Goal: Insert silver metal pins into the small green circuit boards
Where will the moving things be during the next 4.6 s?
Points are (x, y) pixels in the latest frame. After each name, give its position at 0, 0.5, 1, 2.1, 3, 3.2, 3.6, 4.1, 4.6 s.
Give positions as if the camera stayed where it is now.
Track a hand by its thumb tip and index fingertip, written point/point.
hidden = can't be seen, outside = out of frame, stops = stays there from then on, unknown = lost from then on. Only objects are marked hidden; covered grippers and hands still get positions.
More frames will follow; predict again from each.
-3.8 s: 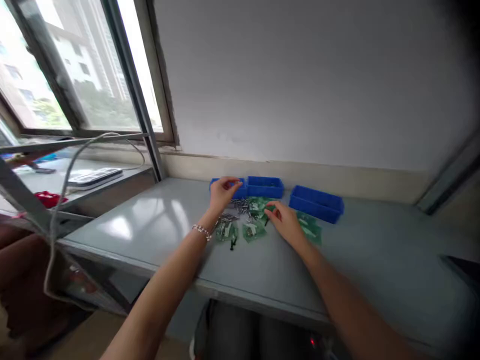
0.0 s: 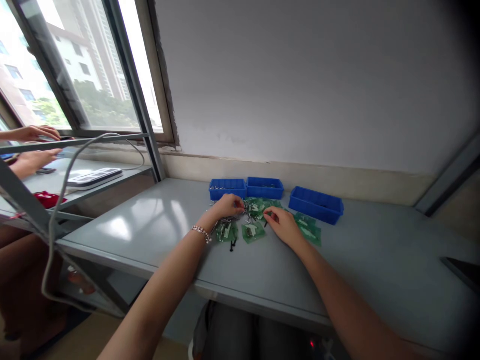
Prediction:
silver metal pin: hidden (238, 215) (250, 206) (260, 209) (262, 210) (263, 210) (261, 209) stops
left hand: (243, 211)/(244, 210) (234, 221)/(236, 219) (251, 207)/(253, 203) (266, 212)/(263, 211) (266, 210)/(264, 210) (267, 212)/(265, 210) (266, 212)/(264, 210) stops

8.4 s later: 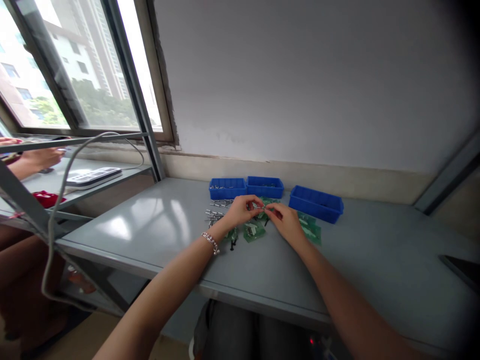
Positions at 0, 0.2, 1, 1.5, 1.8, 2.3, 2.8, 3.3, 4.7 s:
silver metal pin: (260, 207) (261, 207) (262, 207) (238, 187) (208, 184) (212, 187) (211, 187) (209, 188) hidden
left hand: (263, 210)/(262, 207) (263, 211)/(263, 207) (263, 210)/(263, 208) (242, 187)/(240, 187) (210, 180)/(209, 179) (215, 186)/(213, 184) (213, 184)/(212, 183) (210, 181)/(210, 182) (245, 220)/(247, 221)

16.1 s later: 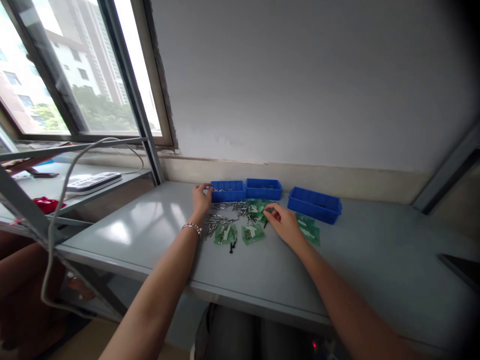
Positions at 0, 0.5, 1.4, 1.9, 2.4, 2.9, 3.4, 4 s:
left hand: (211, 188)/(212, 184) (208, 186)/(208, 184) (208, 187)/(210, 185) (209, 190)/(211, 185) (208, 191)/(211, 187) (208, 191)/(211, 189) (232, 207)/(233, 208) (230, 222)/(231, 220)

